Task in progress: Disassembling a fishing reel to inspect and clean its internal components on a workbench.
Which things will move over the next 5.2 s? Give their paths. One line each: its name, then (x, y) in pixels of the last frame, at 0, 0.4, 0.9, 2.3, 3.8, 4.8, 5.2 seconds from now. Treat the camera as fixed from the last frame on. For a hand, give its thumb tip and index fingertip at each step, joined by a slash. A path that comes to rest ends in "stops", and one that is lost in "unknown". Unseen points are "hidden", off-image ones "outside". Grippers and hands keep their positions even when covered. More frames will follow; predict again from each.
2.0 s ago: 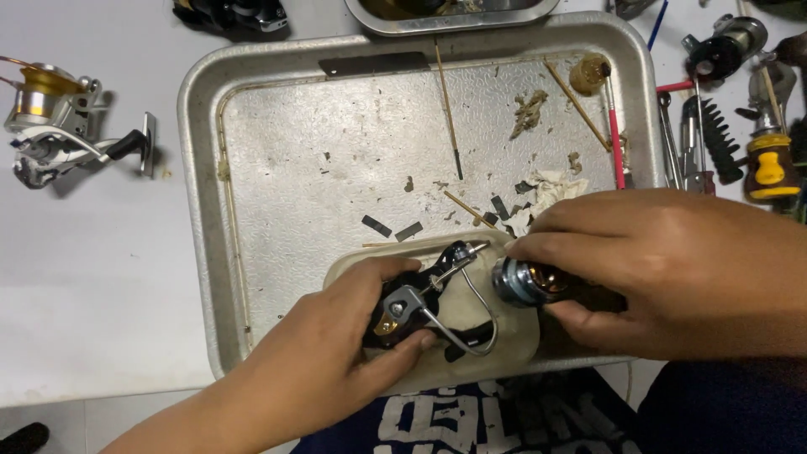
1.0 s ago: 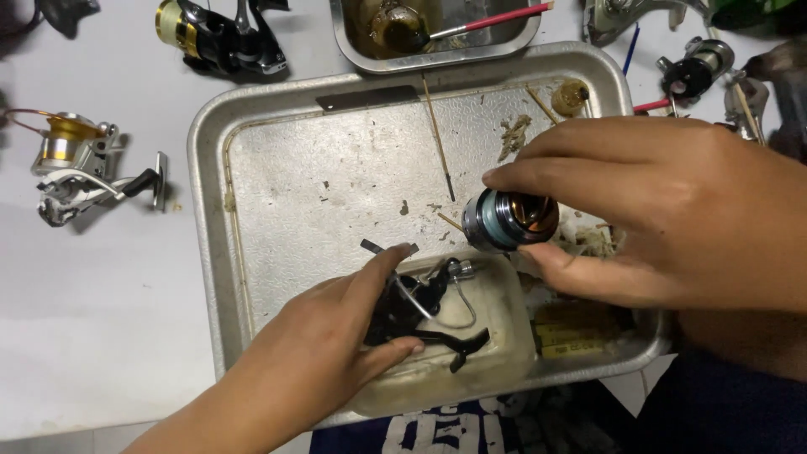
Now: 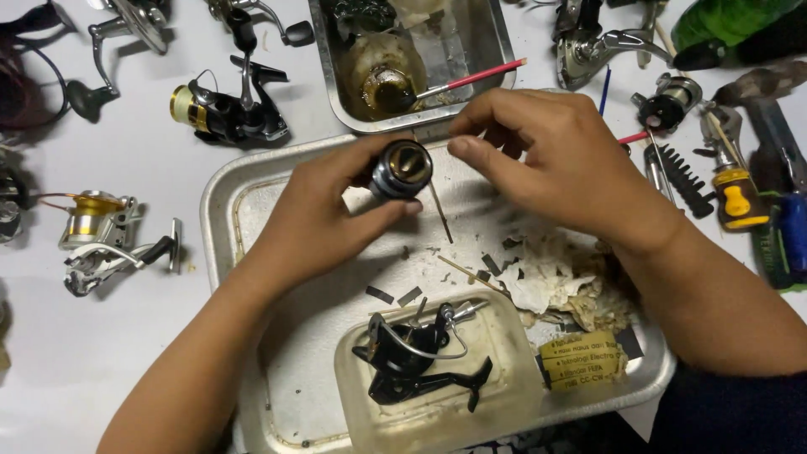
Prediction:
dark reel spool with blue line: (397, 174) (374, 156) (381, 164) (424, 168) (295, 203) (290, 190) (290, 190)
black and gold drag knob: (409, 163) (376, 148) (388, 158) (440, 160) (470, 137) (476, 135) (474, 123)
long wooden stick with dark tip: (436, 202) (421, 174) (524, 188) stops
left hand: (417, 213)/(410, 138) (396, 191)/(380, 129) (399, 199)/(385, 138) (442, 210)/(451, 140) (308, 236)/(297, 157) (462, 169)/(467, 78) (480, 151)/(480, 95)
right hand: (451, 148)/(454, 136) (426, 188)/(445, 199) (492, 146)/(498, 124) (456, 160)/(452, 146) (482, 121)/(448, 127) (481, 116)/(467, 82) (490, 100)/(483, 75)

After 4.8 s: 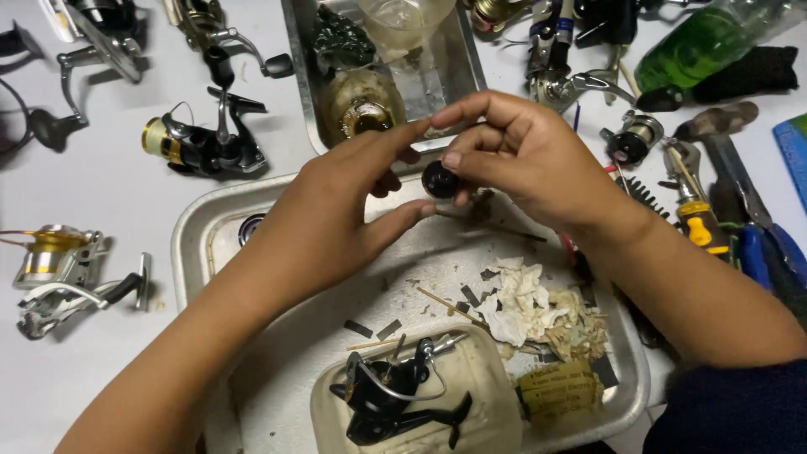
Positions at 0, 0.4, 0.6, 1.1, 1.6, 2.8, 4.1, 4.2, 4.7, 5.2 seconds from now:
black and gold drag knob: (441, 179) (439, 170) (431, 171) (421, 168) (367, 113) (388, 220) (383, 226) (382, 225) stops
crumpled white tissue: (514, 300) (514, 300) (514, 300) (518, 318) (518, 314) (507, 293) stops
screwdriver with clear and red handle: (633, 211) (633, 211) (633, 211) (633, 211) (633, 211) (633, 211) (633, 211) (633, 211) (640, 239) (623, 172)
left hand: (427, 214)/(430, 128) (445, 195)/(444, 144) (440, 205)/(437, 147) (432, 199)/(427, 144) (386, 139)/(365, 88) (394, 256)/(390, 195) (390, 251)/(381, 207) stops
right hand: (446, 162)/(432, 128) (453, 149)/(446, 125) (487, 208)/(476, 202) (528, 304)/(542, 320) (532, 298)/(546, 313) unknown

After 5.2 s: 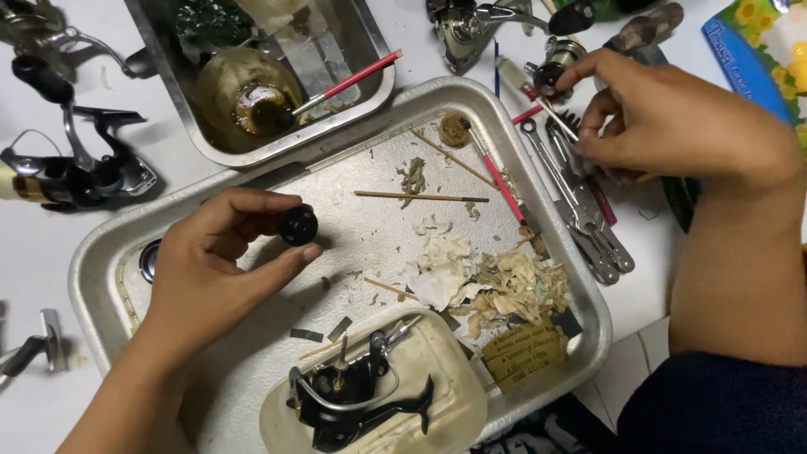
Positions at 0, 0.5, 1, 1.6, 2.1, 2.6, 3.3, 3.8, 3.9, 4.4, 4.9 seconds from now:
black and gold drag knob: (298, 224) (310, 212) (296, 191) (313, 209) (330, 223) (316, 209) (302, 200) (302, 196) (301, 198) (292, 199) (291, 198)
screwdriver with clear and red handle: (552, 113) (580, 49) (519, 13) (374, 175) (362, 236) (382, 145) (532, 49) (506, 76) (500, 75) (490, 72) (486, 74)
left hand: (313, 251)/(294, 207) (324, 241)/(316, 195) (299, 217)/(316, 162) (331, 247)/(311, 175) (333, 251)/(324, 204) (324, 246)/(316, 191) (311, 234)/(300, 178) (311, 230)/(301, 178) (310, 231)/(301, 180) (306, 229)/(294, 185) (302, 231)/(298, 167)
right hand: (587, 148)/(561, 96) (553, 105)/(556, 89) (508, 17)/outside (362, 202)/(351, 190) (361, 231)/(339, 210) (393, 198)/(349, 144) (558, 53)/outside (537, 78)/outside (525, 81)/outside (513, 73)/outside (508, 74)/outside

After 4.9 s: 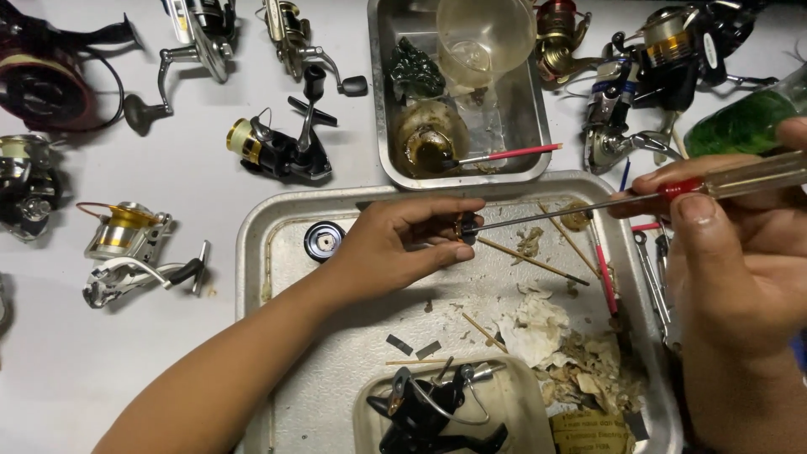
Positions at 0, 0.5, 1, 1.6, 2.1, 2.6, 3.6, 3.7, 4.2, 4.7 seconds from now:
black and gold drag knob: (467, 228) (464, 223) (461, 223) (462, 220) (466, 224) (462, 220) (423, 202) (420, 201) (400, 185) (399, 187)
screwdriver with clear and red handle: (668, 192) (686, 186) (682, 187) (673, 188) (679, 193) (659, 218) (614, 208) (604, 225) (553, 255) (555, 246)
left hand: (467, 256)/(480, 207) (466, 252)/(479, 203) (464, 254)/(480, 208) (464, 247)/(480, 186) (466, 248)/(490, 193) (461, 239)/(486, 195) (438, 212)/(450, 185) (436, 208)/(444, 186) (414, 192)/(420, 176) (412, 195)/(416, 180)
right hand: (696, 199)/(772, 123) (711, 195)/(716, 161) (704, 193)/(790, 126) (698, 195)/(783, 125) (706, 204)/(688, 184) (679, 228)/(664, 213) (645, 235)/(652, 186) (628, 256)/(621, 206) (554, 286)/(542, 240) (561, 260)/(551, 230)

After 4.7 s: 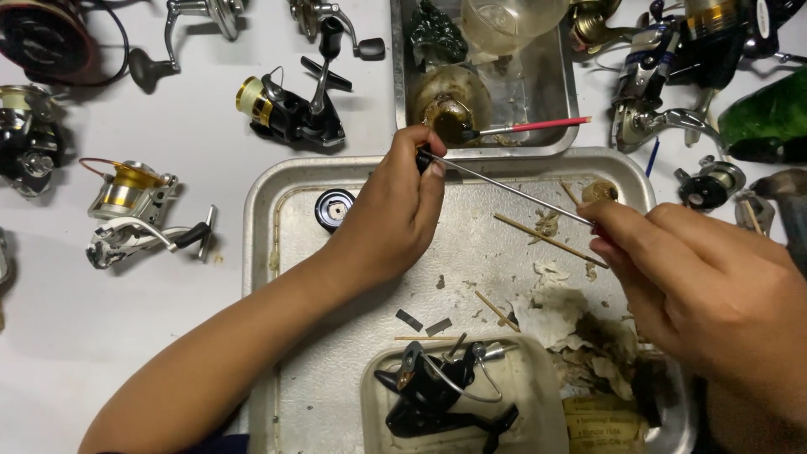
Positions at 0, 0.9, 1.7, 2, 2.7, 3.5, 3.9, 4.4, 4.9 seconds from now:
black and gold drag knob: (424, 158) (449, 169) (474, 194) (477, 197) (474, 196) (465, 190) stops
screwdriver with clear and red handle: (593, 224) (624, 209) (678, 210) (687, 208) (681, 206) (664, 223) (663, 224) (666, 226) (664, 230)
left hand: (437, 166)/(441, 151) (449, 186)/(472, 143) (474, 214)/(500, 181) (476, 217)/(503, 185) (472, 215)/(497, 189) (464, 202)/(496, 179) (464, 206)/(495, 159) (463, 206)/(492, 188) (458, 202)/(487, 185)
right hand: (598, 240)/(589, 207) (626, 218)/(624, 201) (691, 224)/(706, 169) (690, 226)/(719, 175) (682, 227)/(681, 172) (693, 237)/(660, 210) (687, 233)/(658, 210) (690, 236)/(658, 213) (687, 239)/(655, 216)

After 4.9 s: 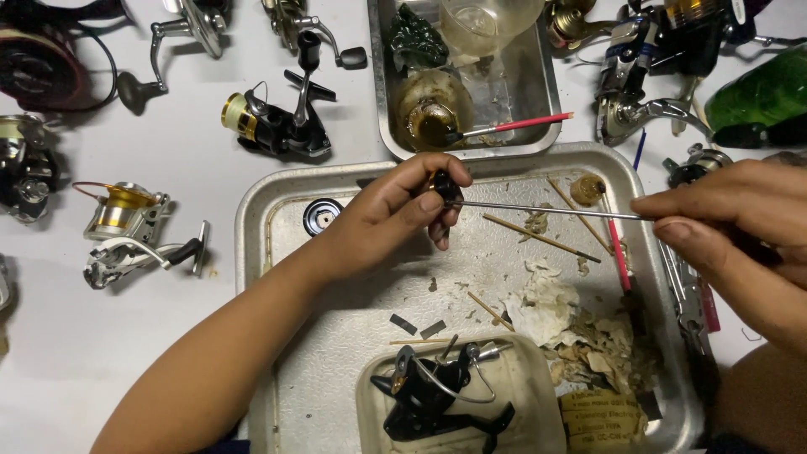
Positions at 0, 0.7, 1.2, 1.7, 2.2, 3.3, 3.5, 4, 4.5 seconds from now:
black and gold drag knob: (444, 189) (446, 189) (439, 195) (407, 189) (396, 199) hidden hidden hidden (417, 199)
screwdriver with clear and red handle: (646, 218) (646, 226) (649, 231) (593, 238) (559, 252) (520, 255) (534, 257) (567, 245) (597, 227)
left hand: (438, 202)/(468, 183) (440, 207)/(468, 188) (436, 208)/(461, 195) (410, 182)/(420, 192) (383, 155)/(401, 192) (395, 166)/(414, 197) (404, 172)/(425, 201) (410, 172)/(426, 201) (412, 189)/(426, 194)
right hand: (668, 226)/(637, 205) (662, 242)/(634, 213) (640, 252)/(607, 211) (593, 257)/(571, 228) (552, 269)/(517, 231) (563, 299)/(520, 247) (595, 293)/(534, 244) (589, 277)/(548, 225) (607, 245)/(580, 204)

